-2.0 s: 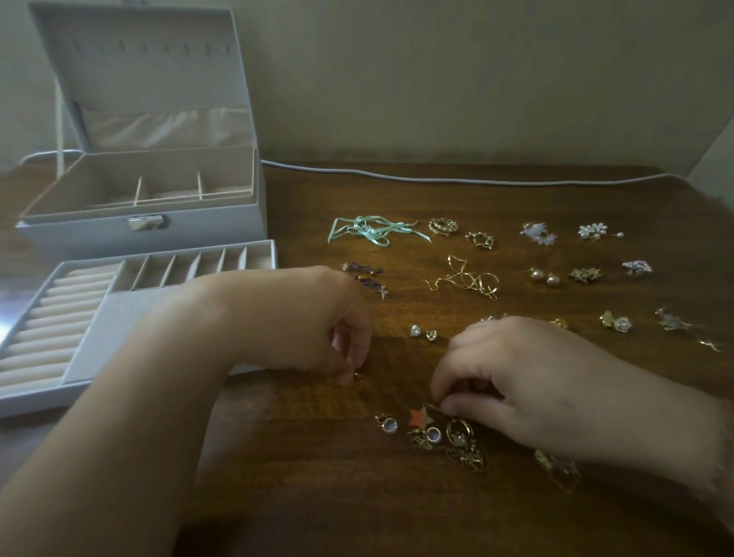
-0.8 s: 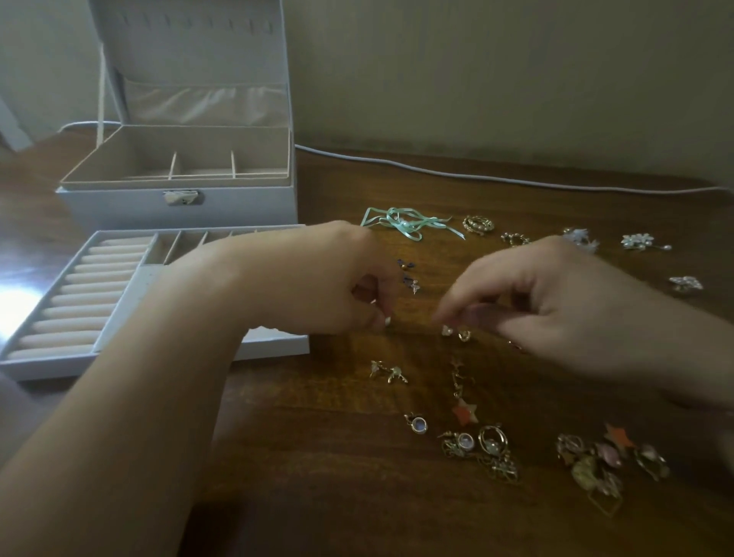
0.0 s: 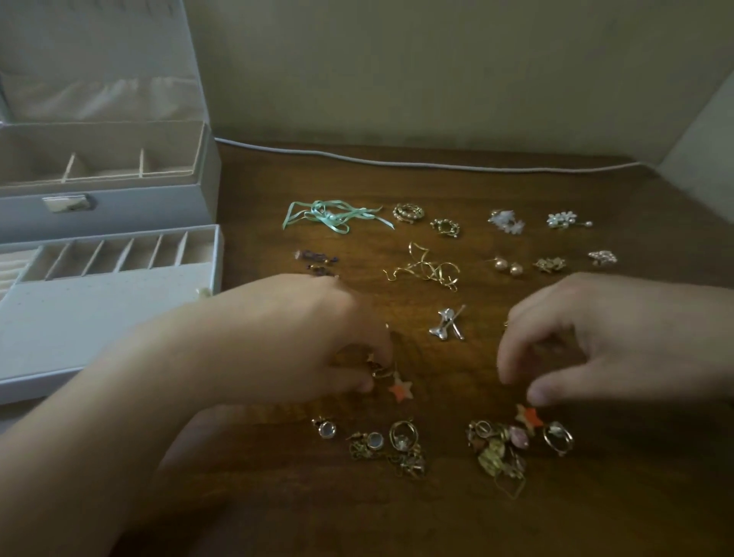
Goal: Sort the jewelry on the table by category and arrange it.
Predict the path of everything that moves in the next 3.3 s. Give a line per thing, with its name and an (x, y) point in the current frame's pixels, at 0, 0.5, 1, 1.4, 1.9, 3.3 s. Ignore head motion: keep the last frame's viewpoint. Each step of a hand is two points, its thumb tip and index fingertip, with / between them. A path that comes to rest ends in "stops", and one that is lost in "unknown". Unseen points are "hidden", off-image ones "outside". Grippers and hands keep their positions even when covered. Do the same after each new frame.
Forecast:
orange star earring: (399, 388) (400, 406) (400, 406) (400, 406) (400, 406) (387, 381)
orange star earring: (528, 417) (517, 399) (540, 396) (477, 320) (418, 364) (406, 368)
gold hoop earring with stone: (404, 435) (404, 435) (404, 435) (404, 435) (404, 435) (471, 359)
left hand: (385, 386)/(404, 363) (384, 380)/(399, 363) (419, 353)/(426, 328) (466, 334)/(491, 312) (380, 364)/(379, 366) (381, 412)/(387, 393)
right hand: (520, 420)/(481, 396) (517, 424)/(479, 399) (522, 421)/(519, 413) (485, 300)/(495, 279) (409, 366)/(416, 355) (468, 366)/(462, 361)

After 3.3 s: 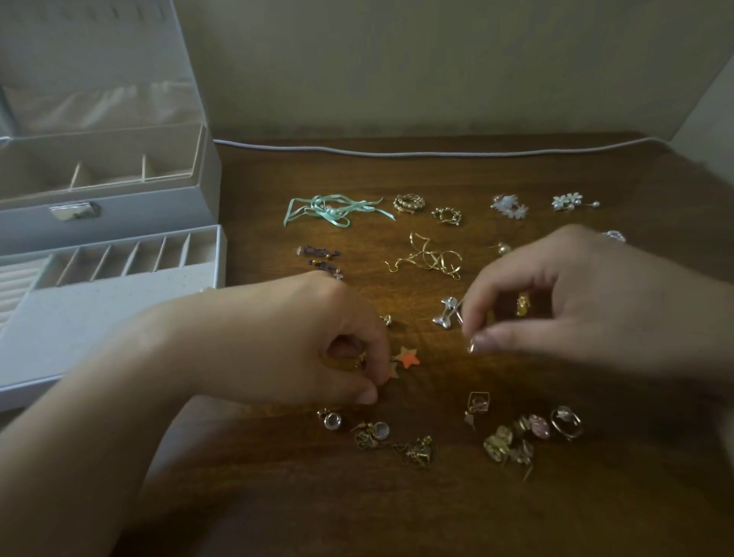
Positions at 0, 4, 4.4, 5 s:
gold hoop earring with stone: (473, 346) (473, 365) stops
pink gem earring: (537, 426) (537, 426) (536, 426) (549, 338)
right hand: (468, 353)/(462, 348) (519, 351)/(493, 333) (549, 448)/(540, 434) (555, 349)/(554, 348)

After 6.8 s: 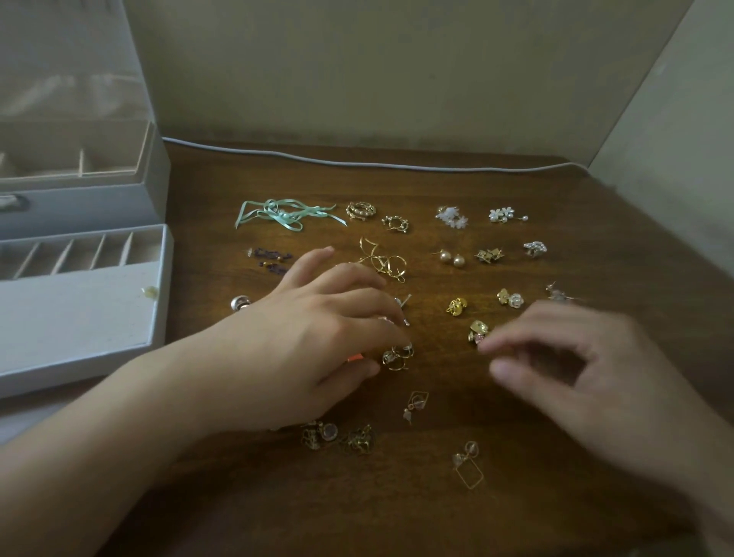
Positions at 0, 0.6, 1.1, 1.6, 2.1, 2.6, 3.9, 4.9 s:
square wire earring: (468, 465) (476, 445) (472, 388) (444, 372) (506, 386) (540, 336) stops
square wire earring: (415, 405) (410, 414) (433, 373) (438, 374) (502, 388) (536, 336) stops
gold chain earring: (359, 439) (359, 439) (359, 439) (359, 439) (359, 439) (359, 439) (356, 435) (441, 424)
round crystal earring: (328, 432) (328, 432) (328, 432) (328, 432) (328, 432) (328, 432) (328, 432) (308, 423)
left hand: (376, 360)/(411, 337) (417, 399)/(437, 398) (441, 347)/(435, 353) (447, 350)/(442, 353) (461, 356)/(447, 356) (416, 320)/(407, 326) (318, 452)/(332, 416) (324, 424)/(323, 419)
right hand: (483, 367)/(474, 357) (469, 468)/(471, 449) (475, 401)/(470, 361) (449, 368)/(454, 315) (509, 380)/(520, 348) (531, 323)/(532, 313) (354, 475)/(361, 440) (462, 394)/(437, 403)

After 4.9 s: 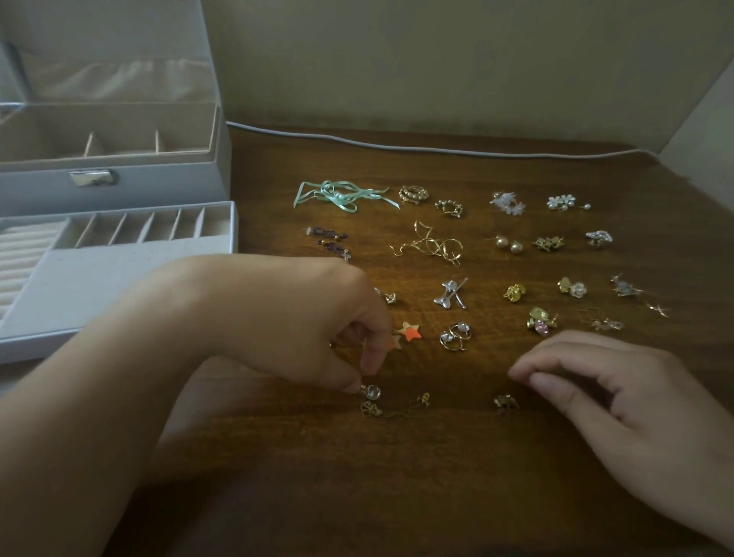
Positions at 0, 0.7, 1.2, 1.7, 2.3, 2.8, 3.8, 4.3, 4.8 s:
gold chain earring: (506, 403) (484, 390) (449, 353) (579, 337) (697, 323) (698, 327) (674, 337) stops
gold chain earring: (372, 409) (414, 354) (451, 305) (585, 316) (704, 326) (705, 330) (686, 341) stops
right hand: (530, 375)/(501, 383) (486, 406)/(472, 378) (453, 296)/(415, 300) (485, 302)/(456, 330) (683, 337)/(655, 320) (711, 346)/(656, 309) (697, 353)/(667, 315) (445, 403)/(423, 378) (351, 373)/(341, 358)

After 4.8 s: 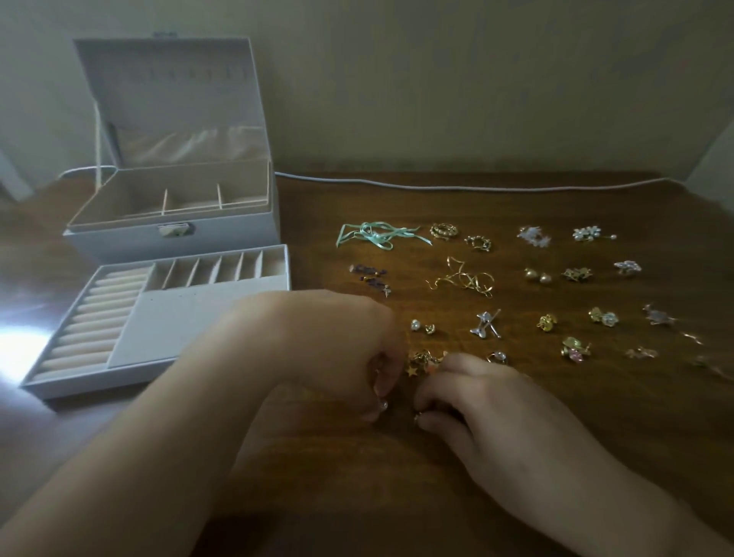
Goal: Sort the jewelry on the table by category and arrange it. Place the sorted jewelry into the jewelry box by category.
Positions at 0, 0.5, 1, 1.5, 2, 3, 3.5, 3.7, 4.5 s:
round crystal earring: (382, 405) (358, 438) (358, 437) (359, 436) (359, 436) hidden hidden hidden hidden
round crystal earring: (417, 417) (373, 440) (349, 437) (368, 429) (368, 429) hidden hidden hidden hidden
divided jewelry tray with flap: (166, 316) (166, 316) (166, 316) (186, 311) (161, 313) (92, 321) (13, 329) stops
white jewelry box: (178, 201) (178, 201) (178, 201) (178, 201) (178, 201) (178, 201) (176, 196) (189, 195) (190, 170)
mint green ribbon jewelry: (377, 234) (377, 234) (377, 234) (377, 234) (377, 234) (377, 234) (377, 234) (377, 234) (361, 220)
left hand: (369, 427)/(372, 402) (339, 454)/(354, 414) (186, 332)/(198, 285) (210, 339)/(217, 281) (227, 319)/(196, 210) (93, 383)/(117, 334) (103, 255)/(90, 222) (142, 231)/(109, 222) (315, 217)/(316, 196)
right hand: (404, 397)/(392, 383) (360, 456)/(349, 419) (305, 441)/(306, 390) (258, 275)/(282, 289) (245, 223)/(241, 250) (161, 355)/(148, 313) (239, 227)/(241, 187) (242, 219)/(255, 214) (373, 234)/(376, 237)

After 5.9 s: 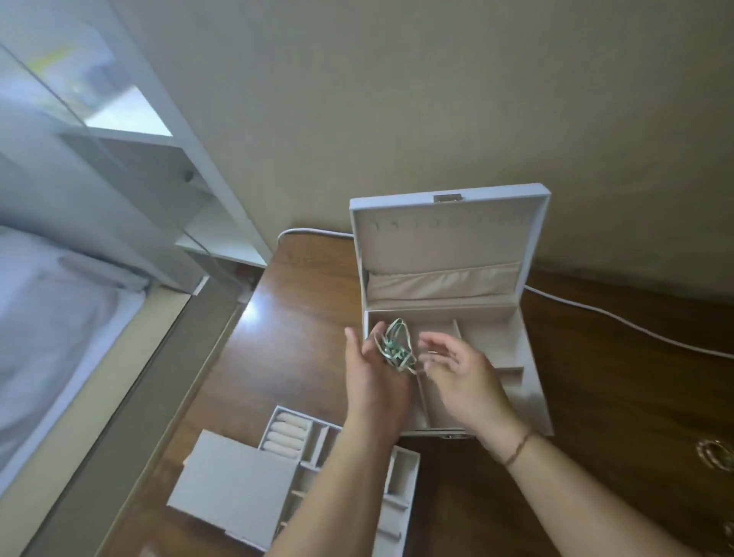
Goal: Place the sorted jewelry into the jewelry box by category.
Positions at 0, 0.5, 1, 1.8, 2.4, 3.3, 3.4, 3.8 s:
mint green ribbon jewelry: (397, 347) (390, 342) (391, 348) (393, 344) (415, 341) hidden hidden hidden
left hand: (354, 326)/(393, 322) (342, 318)/(371, 295) (369, 356)/(383, 343) (364, 388)/(370, 381) (394, 359)/(385, 361) (414, 358)/(400, 358) (412, 359)/(398, 362) (415, 353)/(399, 361)
right hand: (426, 363)/(415, 337) (430, 367)/(409, 335) (470, 397)/(455, 384) (495, 432)/(481, 421) (489, 439)/(477, 431) (481, 419)/(475, 409) (474, 398)/(475, 389) (476, 392)/(478, 384)

